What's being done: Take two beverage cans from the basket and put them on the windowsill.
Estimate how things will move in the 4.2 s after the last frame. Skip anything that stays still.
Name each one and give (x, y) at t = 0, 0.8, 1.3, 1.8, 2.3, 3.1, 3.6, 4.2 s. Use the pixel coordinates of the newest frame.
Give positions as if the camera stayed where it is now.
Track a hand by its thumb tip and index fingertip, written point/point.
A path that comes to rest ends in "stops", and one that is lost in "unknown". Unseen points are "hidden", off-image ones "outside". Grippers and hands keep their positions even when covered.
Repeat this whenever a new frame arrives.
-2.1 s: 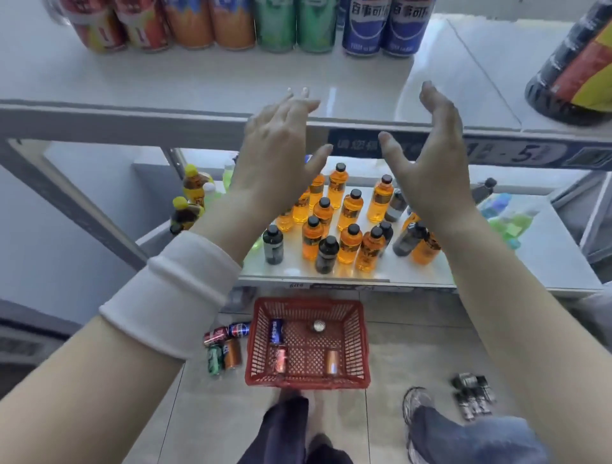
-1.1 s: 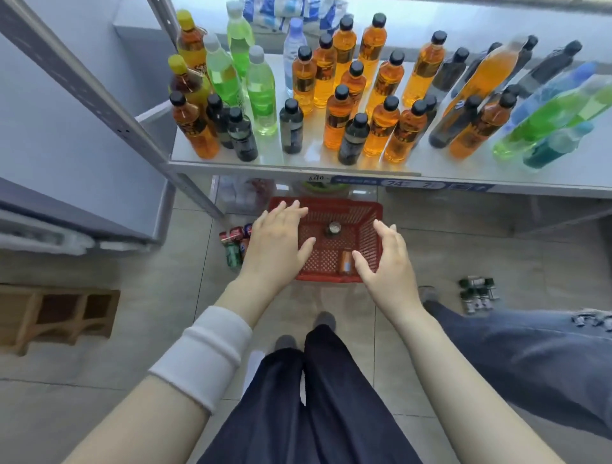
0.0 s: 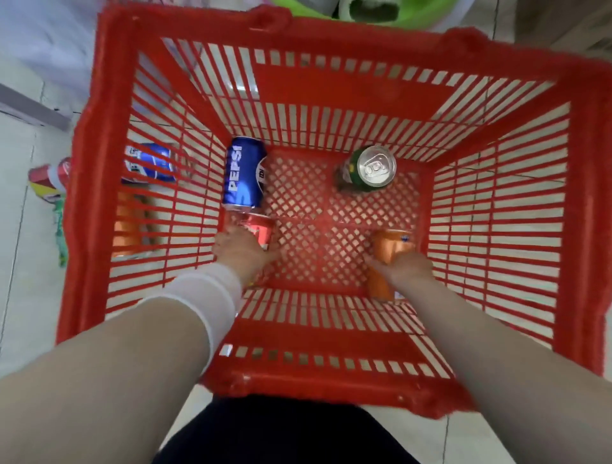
red Coca-Cola can: (252, 244) (232, 376) hidden hidden hidden hidden hidden hidden
orange Fanta can: (390, 262) outside hidden hidden hidden hidden hidden hidden
left hand: (281, 249)/(231, 228) (275, 365)/(288, 311) unknown
right hand: (363, 252)/(398, 266) (508, 413)/(433, 350) unknown

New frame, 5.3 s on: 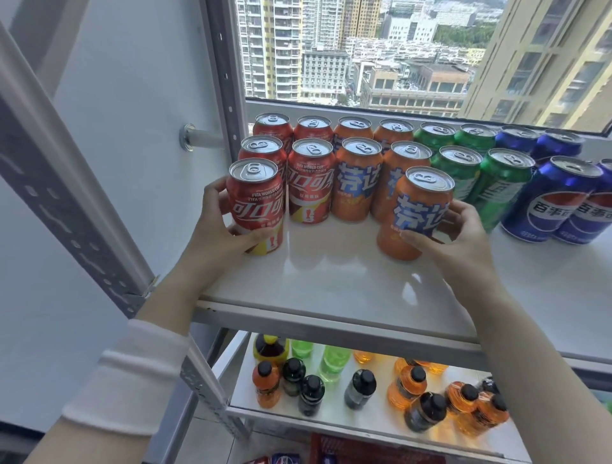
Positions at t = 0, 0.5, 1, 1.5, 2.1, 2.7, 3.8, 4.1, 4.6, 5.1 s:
left hand: (272, 230)/(239, 179) (276, 231)/(239, 179) (273, 230)/(242, 177) (274, 233)/(214, 179) (408, 383)/(370, 319) outside outside outside/(321, 459) outside outside
right hand: (399, 232)/(433, 199) (396, 233)/(427, 203) (391, 231)/(429, 202) (395, 236)/(439, 206) (505, 397)/(546, 346) outside outside outside outside outside

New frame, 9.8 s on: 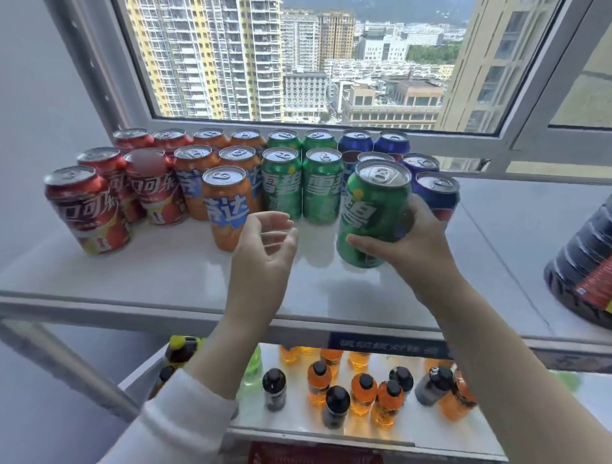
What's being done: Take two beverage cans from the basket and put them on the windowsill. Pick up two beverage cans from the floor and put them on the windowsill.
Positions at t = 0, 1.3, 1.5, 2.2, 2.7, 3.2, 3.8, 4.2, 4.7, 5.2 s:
green Sprite can: (373, 213) (274, 212) stops
left hand: (295, 227)/(291, 218) (245, 231)/(211, 191) (241, 229)/(214, 194) (244, 231)/(218, 194) (242, 234)/(214, 192) (213, 276)/(185, 236) (78, 463)/(83, 398) outside outside outside
right hand: (348, 242)/(375, 200) (260, 227)/(302, 196) (269, 229)/(298, 196) (265, 230)/(299, 201) (272, 234)/(301, 200) (274, 267)/(316, 230) outside/(187, 443) outside outside outside

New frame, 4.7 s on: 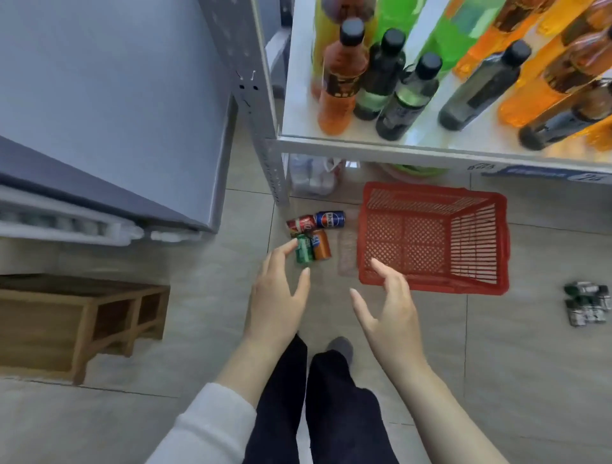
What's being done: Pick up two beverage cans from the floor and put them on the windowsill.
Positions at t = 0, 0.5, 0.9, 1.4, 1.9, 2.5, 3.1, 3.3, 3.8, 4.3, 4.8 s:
green Sprite can: (303, 249) (303, 249) (302, 248) (302, 259) (322, 258) hidden hidden hidden hidden hidden hidden
orange Fanta can: (320, 244) (320, 244) (320, 244) (326, 260) (386, 265) hidden hidden hidden hidden hidden hidden
left hand: (308, 267)/(300, 236) (294, 255)/(288, 254) (310, 244)/(300, 243) (304, 255)/(301, 250) (343, 256)/(315, 224) unknown
right hand: (350, 291)/(368, 259) (313, 247)/(323, 247) (312, 243)/(326, 235) (326, 254)/(326, 255) (379, 261)/(372, 244) unknown

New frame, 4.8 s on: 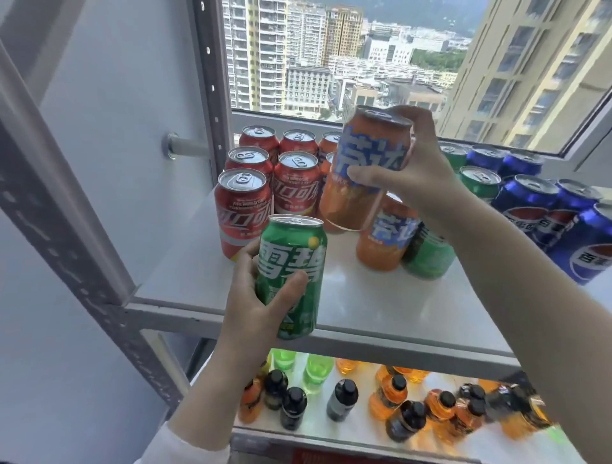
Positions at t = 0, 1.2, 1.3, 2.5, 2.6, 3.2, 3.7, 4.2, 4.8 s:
green Sprite can: (290, 276) (291, 269) (291, 269) (564, 238) (557, 239) (484, 239) stops
orange Fanta can: (364, 169) (342, 217) (342, 217) (335, 216) stops
left hand: (305, 280)/(282, 239) (310, 269)/(285, 234) (310, 269)/(287, 233) (609, 269)/(547, 192) (534, 242)/(508, 187) (454, 234)/(456, 209) (459, 235)/(459, 202) (471, 269)/(474, 233) outside/(388, 404)
right hand: (346, 178)/(382, 120) (336, 236)/(332, 172) (336, 235)/(332, 168) outside/(606, 176) outside/(582, 181) (498, 235)/(498, 193) (492, 230)/(517, 188) (524, 250)/(566, 204) outside/(472, 407)

